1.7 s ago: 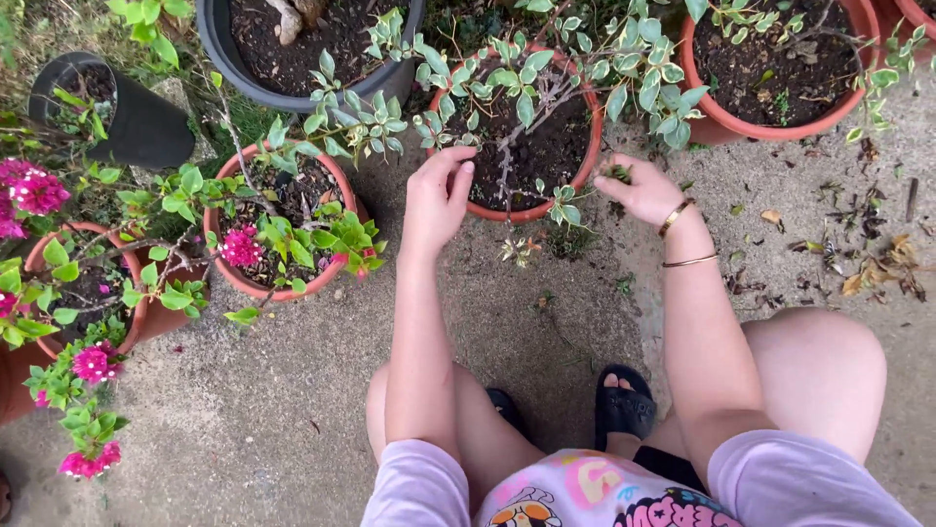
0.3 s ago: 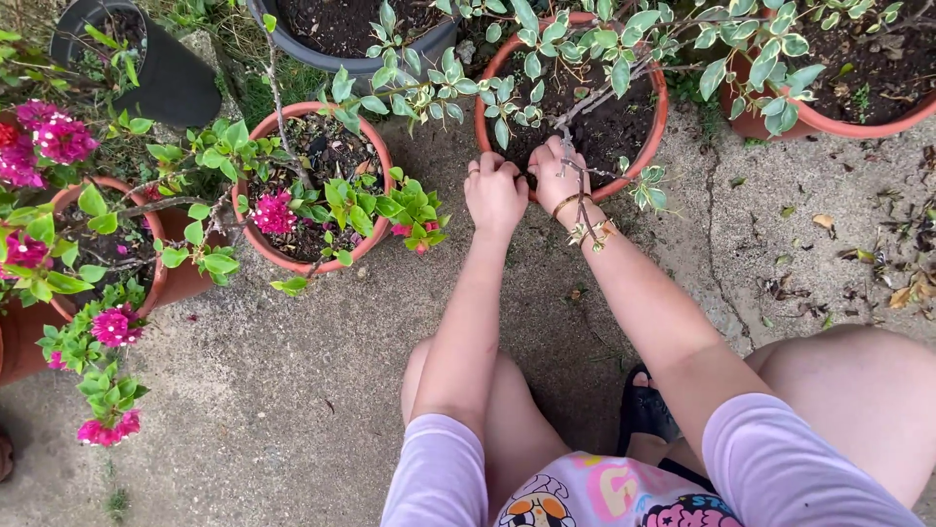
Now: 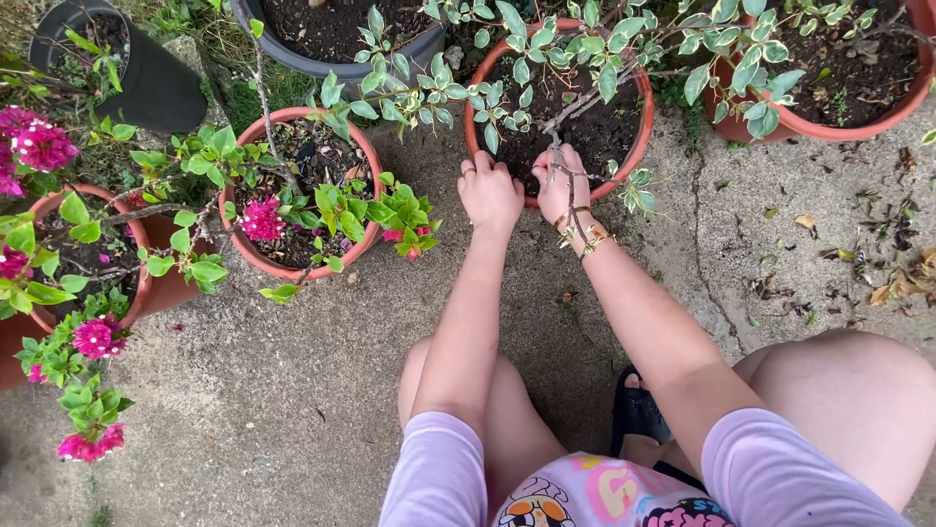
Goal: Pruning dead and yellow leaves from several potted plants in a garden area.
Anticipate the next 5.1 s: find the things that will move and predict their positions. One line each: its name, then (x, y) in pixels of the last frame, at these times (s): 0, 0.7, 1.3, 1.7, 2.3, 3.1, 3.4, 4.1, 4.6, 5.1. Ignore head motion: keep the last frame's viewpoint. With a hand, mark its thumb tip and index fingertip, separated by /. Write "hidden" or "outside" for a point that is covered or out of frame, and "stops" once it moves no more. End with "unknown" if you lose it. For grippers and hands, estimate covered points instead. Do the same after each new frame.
left hand: (511, 182)/(499, 177) (536, 228)/(523, 224) (636, 244)/(641, 211) (748, 231)/(758, 186) (807, 154)/(810, 116) (796, 74)/(783, 62) (799, 57)/(773, 48) (875, 105)/(886, 86) (825, 110)/(812, 105) (837, 98)/(855, 76)
right hand: (536, 171)/(539, 168) (626, 213)/(629, 199) (668, 247)/(707, 181) (755, 233)/(818, 192) outside (854, 89)/(844, 81) (874, 72)/(874, 67) outside (912, 92)/(909, 85) (934, 96)/(932, 94)

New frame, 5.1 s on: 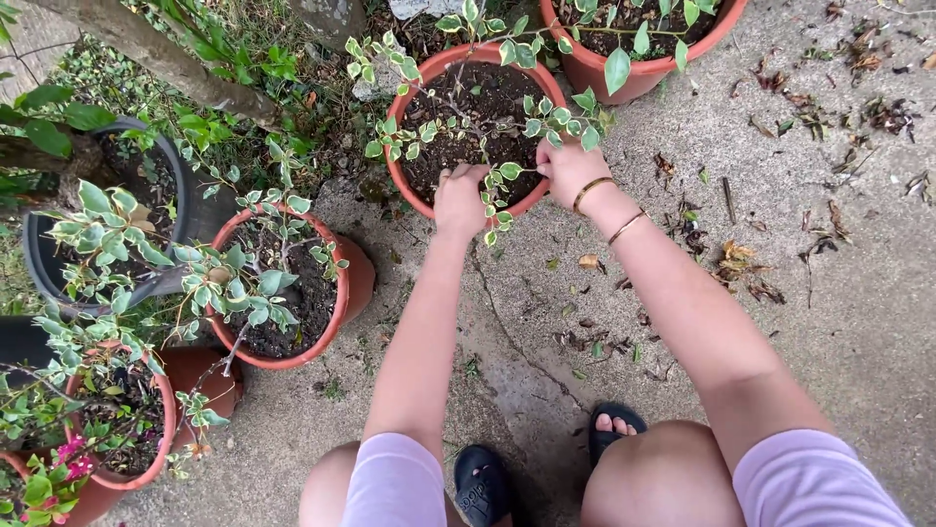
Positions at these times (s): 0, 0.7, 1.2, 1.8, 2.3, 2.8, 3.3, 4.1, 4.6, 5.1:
left hand: (478, 197)/(483, 174) (513, 165)/(510, 162) (625, 200)/(626, 189) (631, 238)/(635, 193) (656, 164)/(646, 145) (648, 170)/(630, 152) (671, 173)/(661, 154) (658, 181)/(646, 162) (656, 183)/(644, 165) (662, 190)/(646, 172)
right hand: (543, 174)/(546, 169) (646, 219)/(641, 192) (728, 236)/(703, 194) (738, 236)/(716, 207) (690, 61)/(686, 43) (631, 60)/(627, 64) (654, 53)/(640, 38) (658, 42)/(644, 36) (692, 40)/(681, 27) (710, 196)/(697, 194)

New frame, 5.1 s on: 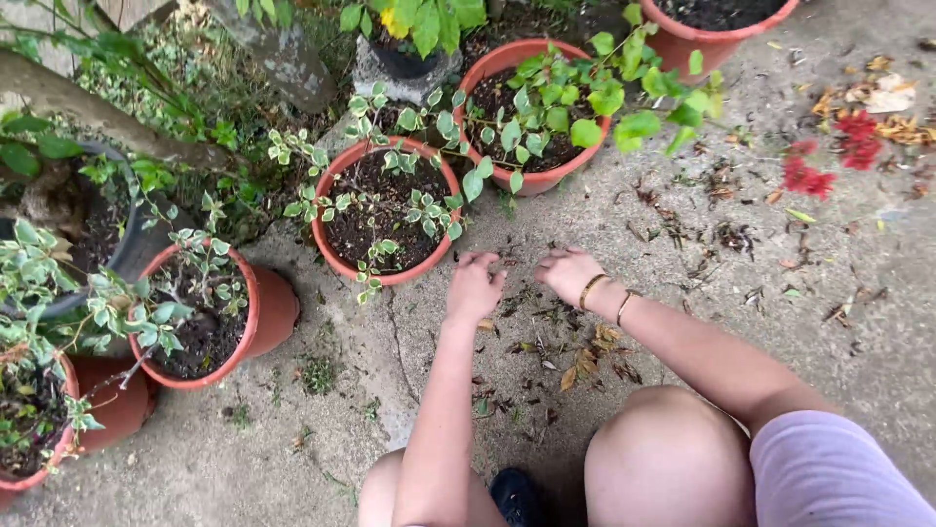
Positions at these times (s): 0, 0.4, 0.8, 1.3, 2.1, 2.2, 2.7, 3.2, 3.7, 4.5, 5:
left hand: (504, 273)/(497, 257) (564, 282)/(557, 262) (578, 289)/(597, 262) (903, 334)/(893, 309) unknown
right hand: (550, 282)/(544, 278) (635, 298)/(588, 270) (884, 353)/(840, 298) outside unknown

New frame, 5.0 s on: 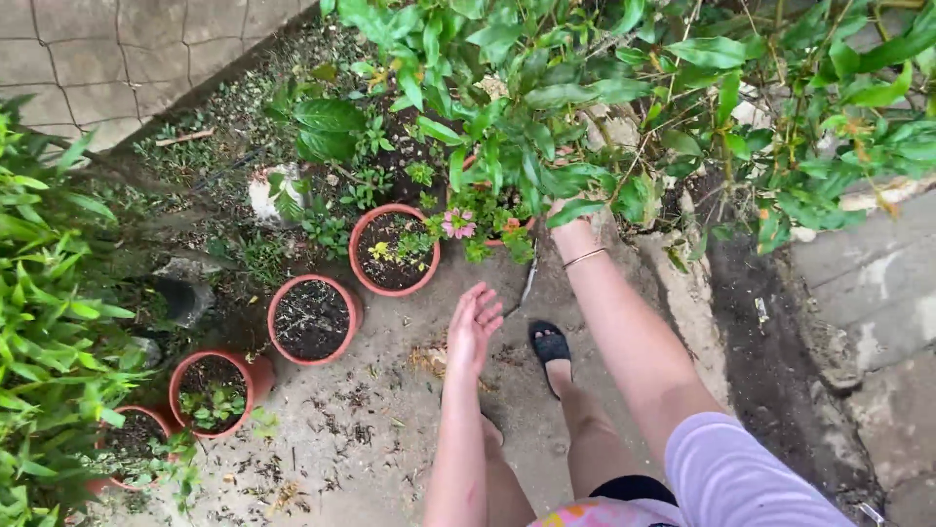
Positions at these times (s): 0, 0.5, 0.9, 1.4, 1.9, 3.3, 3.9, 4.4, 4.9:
left hand: (472, 300)/(483, 287) (461, 311)/(468, 296) (455, 312)/(454, 299) (573, 251)/(575, 233) (601, 227)/(600, 208) (426, 352)/(424, 337) (386, 382)/(384, 368) (383, 303)/(381, 287) (411, 254)/(409, 238)
right hand: (578, 162)/(570, 158) (514, 264)/(517, 259) (544, 254)/(549, 241) (663, 152)/(656, 112) (677, 155)/(670, 129) (457, 375)/(449, 357) (422, 381)/(383, 370) (476, 117)/(471, 120) (491, 118)/(486, 121)

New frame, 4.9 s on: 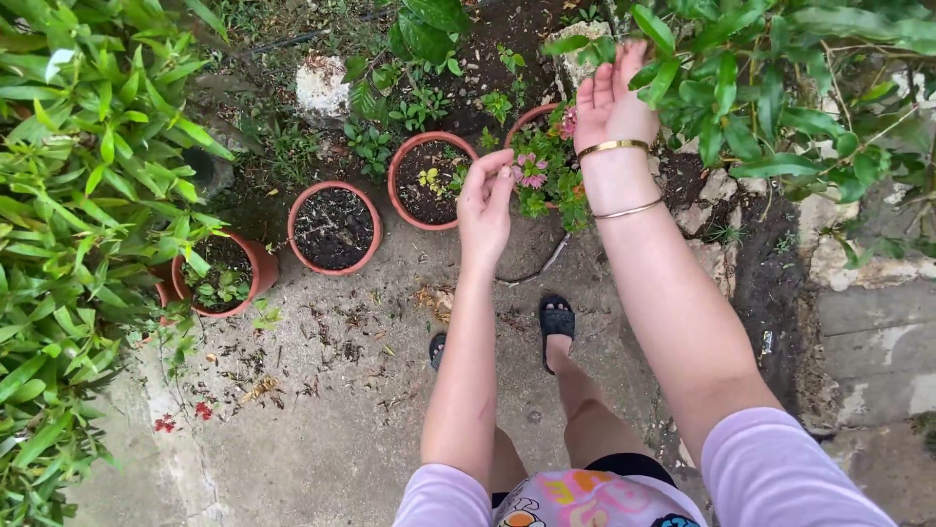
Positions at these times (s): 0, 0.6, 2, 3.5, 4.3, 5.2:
left hand: (507, 171)/(509, 153) (465, 222)/(464, 208) (385, 297)/(386, 287) (352, 286)/(341, 281) (347, 280)/(335, 277) (347, 277)/(335, 274)
right hand: (644, 44)/(632, 47) (539, 133)/(537, 144) (447, 286)/(444, 268) (355, 198)/(356, 196) (368, 247)/(366, 242) (360, 257)/(355, 245)

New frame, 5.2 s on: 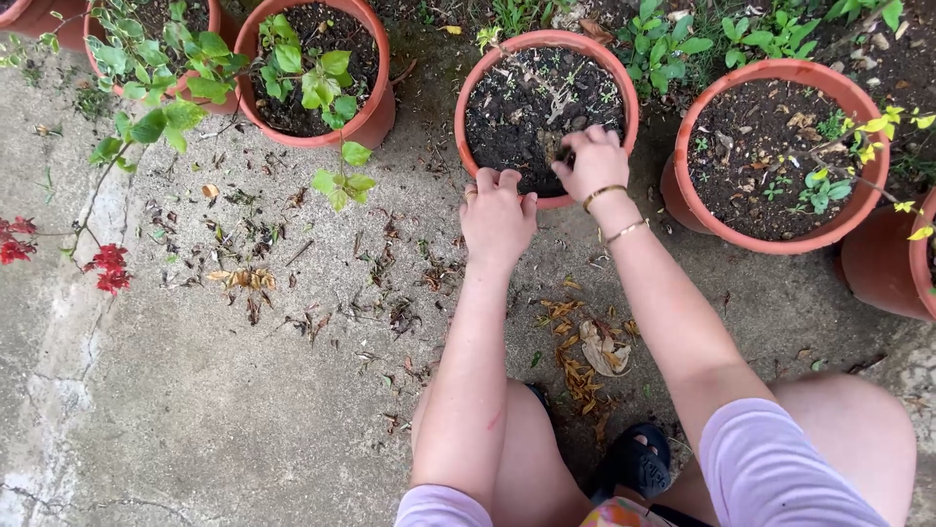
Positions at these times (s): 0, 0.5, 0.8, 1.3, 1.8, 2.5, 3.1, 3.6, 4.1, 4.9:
brown clump of dead leaves: (553, 146) (558, 150) (527, 210) (483, 293) (447, 361) (468, 299) hidden hidden hidden hidden
left hand: (531, 196)/(513, 177) (532, 197)/(514, 178) (527, 178)/(512, 156) (435, 175)/(421, 158) (439, 354)/(431, 339) (483, 301)/(468, 285) (580, 179)/(561, 166) (607, 210)/(585, 194) (599, 207)/(576, 198) (606, 203)/(584, 192)
right hand: (548, 183)/(554, 156) (545, 177)/(570, 137) (517, 214)/(526, 181) (587, 183)/(599, 169) (534, 237)/(544, 232) (509, 293)/(502, 259) (758, 46)/(769, 33) (621, 104)/(627, 84) (628, 90)/(635, 89) (635, 90)/(633, 92)

